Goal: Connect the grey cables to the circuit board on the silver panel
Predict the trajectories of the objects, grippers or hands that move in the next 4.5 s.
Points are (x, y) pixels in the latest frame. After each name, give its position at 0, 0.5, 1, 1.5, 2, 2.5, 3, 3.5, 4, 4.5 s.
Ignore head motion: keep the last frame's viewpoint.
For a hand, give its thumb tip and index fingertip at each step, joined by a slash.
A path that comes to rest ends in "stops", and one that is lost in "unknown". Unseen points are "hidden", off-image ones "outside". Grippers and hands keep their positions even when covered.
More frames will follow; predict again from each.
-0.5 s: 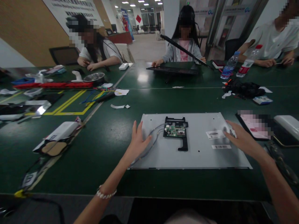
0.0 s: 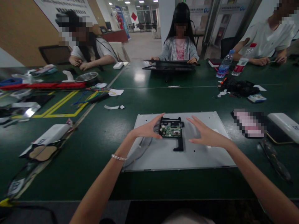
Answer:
green circuit board in black bracket: (171, 129) (175, 131) stops
long white tape strip: (111, 108) (111, 108) (111, 108) (111, 108) (105, 107) (108, 108) (124, 113) (145, 119) (174, 128) (166, 129)
small white tape piece: (122, 107) (122, 107) (122, 107) (122, 107) (120, 107) hidden hidden hidden hidden (186, 135)
left hand: (161, 138)/(165, 113) (166, 140)/(168, 117) (167, 142)/(169, 117) (148, 114)/(147, 106) (121, 107)/(119, 108) (120, 106)/(121, 107) (150, 116)/(153, 116) (179, 131)/(183, 130) (186, 139)/(188, 136) (176, 140)/(180, 137)
right hand: (190, 141)/(187, 118) (184, 140)/(179, 118) (187, 140)/(184, 119) (188, 136)/(185, 119) (186, 134)/(184, 118) unknown

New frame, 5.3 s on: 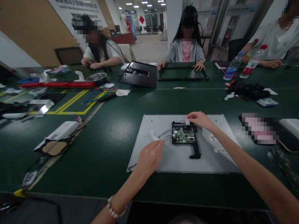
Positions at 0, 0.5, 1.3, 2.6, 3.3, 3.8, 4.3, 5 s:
grey cables: (163, 136) (163, 136) (162, 139) (159, 141) (158, 144) (158, 145) (164, 155) (164, 155)
long white tape strip: (154, 136) (153, 135) (152, 138) (154, 141) (154, 145) (154, 145) (157, 147) (161, 153)
left hand: (160, 147)/(164, 143) (160, 147)/(163, 142) (158, 148)/(163, 143) (154, 155)/(159, 142) (156, 157)/(158, 145) (157, 158)/(158, 145) (157, 154)/(158, 145) (160, 157)/(159, 145)
right hand: (189, 119)/(187, 119) (188, 123)/(185, 123) (175, 142)/(169, 136) (163, 155)/(162, 157) (164, 157)/(161, 158) (164, 158)/(160, 157) (165, 169)/(160, 160) (175, 172)/(166, 164)

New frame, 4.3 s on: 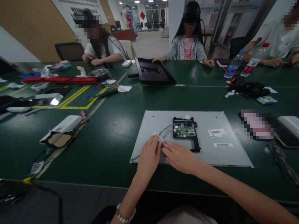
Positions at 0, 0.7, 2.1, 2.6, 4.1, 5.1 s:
silver panel: (188, 138) (188, 138) (188, 138) (188, 138) (157, 133) (140, 130)
long white tape strip: (159, 138) (164, 145) (103, 125) stops
left hand: (159, 145)/(160, 137) (162, 148)/(161, 137) (161, 144)/(161, 133) (216, 161)/(220, 147) (209, 160)/(204, 144) (184, 157)/(183, 142)
right hand: (167, 158)/(162, 151) (176, 161)/(167, 154) (214, 142)/(211, 130) (243, 144)/(240, 135) (202, 141)/(196, 131) (198, 141)/(194, 129)

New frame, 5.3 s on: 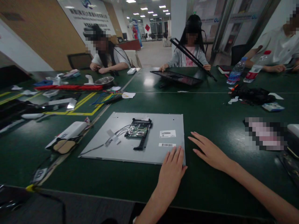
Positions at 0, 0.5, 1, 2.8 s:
green circuit board in black bracket: (138, 129) (138, 129) (138, 129) (125, 118)
left hand: (183, 166)/(184, 151) (174, 167)/(177, 154) (140, 140)/(140, 130) (125, 108)/(127, 105)
right hand: (195, 151)/(189, 138) (172, 146)/(168, 137) (171, 148)/(167, 138) (171, 145)/(167, 136)

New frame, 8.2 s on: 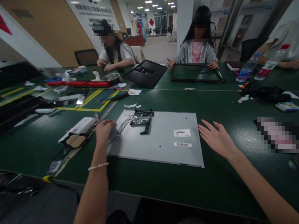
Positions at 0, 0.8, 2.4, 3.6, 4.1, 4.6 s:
silver panel: (156, 136) (156, 136) (189, 140) (202, 139) stops
green circuit board in black bracket: (142, 118) (142, 118) (142, 118) (142, 118) (186, 119) (200, 129)
right hand: (213, 122)/(203, 119) (221, 118)/(211, 116) (235, 121)/(235, 117) (235, 123)/(241, 114) (234, 122)/(238, 114) (235, 123)/(237, 115)

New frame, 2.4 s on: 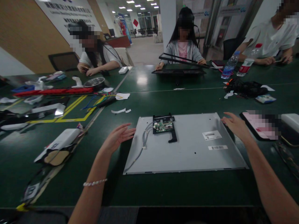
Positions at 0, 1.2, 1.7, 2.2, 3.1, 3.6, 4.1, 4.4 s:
silver panel: (183, 142) (195, 139) stops
green circuit board in black bracket: (163, 125) (163, 125) (176, 122) (190, 130) (190, 132) stops
left hand: (129, 128)/(131, 124) (163, 128)/(159, 114) (172, 130)/(170, 110) (185, 139)/(186, 117) (186, 143)/(185, 118) (135, 109)/(129, 104) (127, 110)/(127, 111) (125, 113)/(127, 110)

